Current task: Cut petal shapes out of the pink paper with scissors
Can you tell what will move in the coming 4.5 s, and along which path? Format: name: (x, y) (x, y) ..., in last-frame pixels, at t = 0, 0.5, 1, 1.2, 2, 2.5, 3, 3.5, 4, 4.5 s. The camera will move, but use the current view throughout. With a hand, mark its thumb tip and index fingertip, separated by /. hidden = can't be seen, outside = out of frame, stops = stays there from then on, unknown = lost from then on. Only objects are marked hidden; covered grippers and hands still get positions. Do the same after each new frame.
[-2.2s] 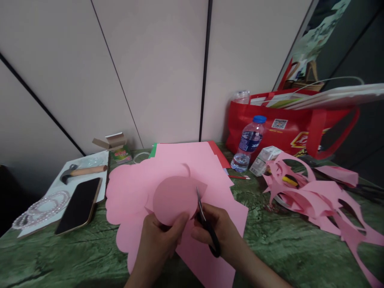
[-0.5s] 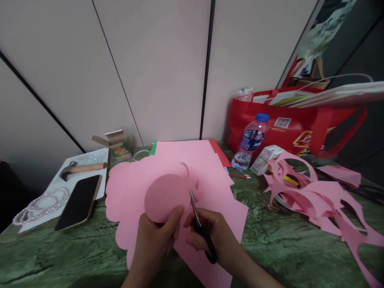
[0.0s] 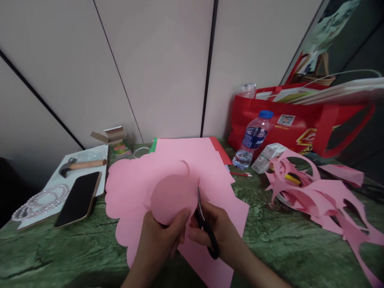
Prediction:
round pink paper petal: (173, 198) (174, 199) (173, 197) (172, 197) (172, 195) (171, 192) (175, 193) (177, 193) (176, 191) (175, 188)
left hand: (188, 208)/(181, 243) (188, 209)/(181, 243) (186, 206)/(180, 241) (187, 206)/(180, 241) (185, 205)/(179, 240) (184, 204)/(178, 236) (186, 206)/(179, 237) (187, 206)/(180, 237) (183, 203)/(179, 233) (180, 201)/(177, 227)
right hand: (184, 237)/(195, 226) (185, 235)/(196, 227) (186, 232)/(192, 226) (187, 229)/(192, 224) (187, 229)/(191, 224) (187, 227)/(192, 225) (186, 228)/(192, 222) (187, 229)/(194, 220) (190, 226)/(193, 222) (190, 226)/(193, 223)

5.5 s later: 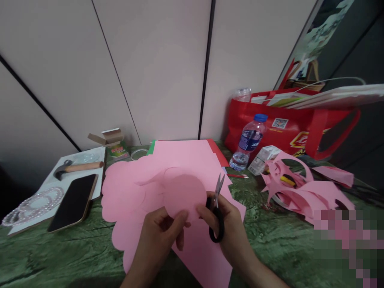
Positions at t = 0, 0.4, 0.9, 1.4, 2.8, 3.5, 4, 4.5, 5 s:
black-handled scissors: (215, 210) (215, 212) (202, 225) (202, 228) (199, 233) (200, 233) (199, 233) (211, 216) (218, 214)
round pink paper petal: (185, 197) (178, 206) (164, 194) (174, 203) (169, 205) (170, 205) (171, 206) (170, 204) (179, 209)
left hand: (189, 211)/(188, 230) (187, 210)/(183, 242) (176, 202)/(176, 232) (186, 209)/(183, 238) (184, 207)/(181, 230) (185, 208)/(183, 244) (186, 208)/(185, 243) (186, 207)/(184, 246) (193, 212)/(184, 252)
right hand: (195, 207)/(201, 204) (195, 208)/(201, 202) (182, 232)/(186, 221) (184, 236)/(187, 230) (185, 252)/(185, 234) (187, 246)/(189, 234) (186, 243)/(188, 235) (192, 212)/(196, 213) (198, 205)/(204, 204)

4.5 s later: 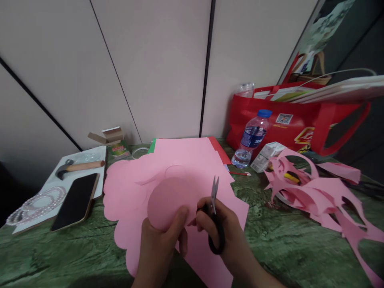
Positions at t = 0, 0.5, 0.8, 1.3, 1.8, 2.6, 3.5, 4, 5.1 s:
black-handled scissors: (214, 215) (221, 213) (217, 214) (204, 228) stops
round pink paper petal: (172, 203) (181, 207) (178, 198) (175, 198) (175, 199) (174, 200) stops
left hand: (188, 205)/(186, 245) (195, 210)/(186, 251) (187, 206)/(187, 237) (187, 208)/(188, 236) (189, 210)/(191, 234) (187, 209)/(189, 232) (188, 210)/(190, 236) (188, 209)/(189, 247) (187, 210)/(183, 246)
right hand: (194, 211)/(198, 212) (201, 204)/(206, 203) (195, 210)/(200, 205) (185, 240)/(190, 228) (186, 238)/(191, 228) (184, 243)/(190, 228) (185, 245)/(191, 231) (186, 243)/(193, 232) (182, 246)/(191, 228)

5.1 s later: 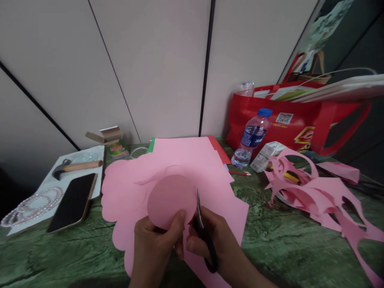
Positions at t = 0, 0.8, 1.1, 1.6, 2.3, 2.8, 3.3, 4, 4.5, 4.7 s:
black-handled scissors: (203, 230) (213, 215) (230, 209) (218, 217) (203, 229) (203, 229) (203, 230) (203, 230) (210, 222) (219, 217)
round pink paper petal: (172, 202) (176, 203) (187, 206) (180, 202) (169, 201) (170, 203) (170, 203) (169, 200) (170, 200) (179, 205)
left hand: (186, 211)/(183, 248) (189, 213)/(183, 254) (195, 216)/(191, 249) (186, 207)/(183, 238) (181, 205)/(177, 248) (183, 207)/(179, 253) (184, 207)/(180, 251) (181, 205)/(176, 248) (182, 205)/(178, 246) (188, 210)/(181, 247)
right hand: (181, 249)/(191, 230) (195, 214)/(200, 213) (209, 200)/(214, 196) (196, 212)/(201, 207) (180, 242)/(190, 229) (183, 244)/(190, 234) (184, 239)/(191, 237) (182, 237)/(189, 237) (190, 222)/(195, 221) (196, 211)/(202, 211)

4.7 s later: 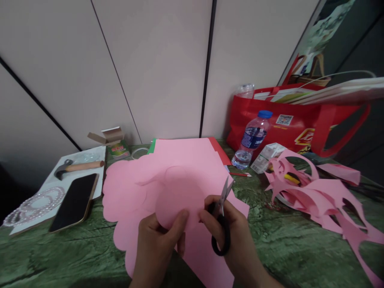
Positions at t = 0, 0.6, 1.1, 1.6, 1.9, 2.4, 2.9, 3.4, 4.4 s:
black-handled scissors: (220, 218) (205, 227) (206, 229) (207, 227) (226, 213) (220, 220) (216, 222) (225, 215) (226, 214)
round pink paper petal: (181, 205) (174, 201) (175, 202) (174, 202) (181, 204) (181, 203) (182, 202) (183, 204) (177, 202)
left hand: (189, 210)/(182, 246) (182, 207)/(178, 239) (183, 208)/(179, 244) (183, 207)/(179, 244) (188, 209)/(181, 242) (185, 207)/(182, 231) (184, 206)/(184, 228) (183, 206)/(180, 230) (184, 206)/(180, 238)
right hand: (197, 211)/(203, 212) (184, 237)/(192, 231) (185, 238)/(192, 231) (185, 230)/(193, 232) (204, 203)/(209, 202) (198, 214)/(204, 211) (193, 219)/(198, 220) (203, 206)/(209, 205) (204, 205)/(209, 202)

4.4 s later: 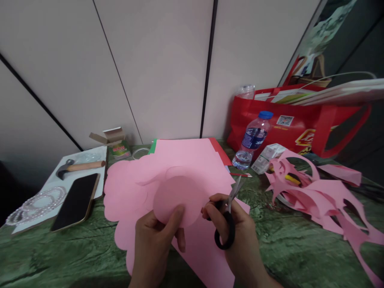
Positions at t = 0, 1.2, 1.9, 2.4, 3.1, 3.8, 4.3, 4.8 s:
black-handled scissors: (227, 214) (206, 227) (207, 227) (210, 223) (224, 217) (207, 227) stops
left hand: (185, 206)/(181, 237) (177, 204)/(178, 228) (180, 206)/(179, 230) (180, 206)/(178, 230) (184, 207)/(180, 233) (176, 203)/(176, 229) (177, 203)/(179, 224) (178, 205)/(179, 226)
right hand: (205, 204)/(210, 202) (185, 236)/(194, 229) (186, 233)/(196, 230) (190, 227)/(196, 227) (202, 210)/(208, 202) (186, 237)/(194, 228) (187, 237)/(193, 230) (188, 235)/(194, 231)

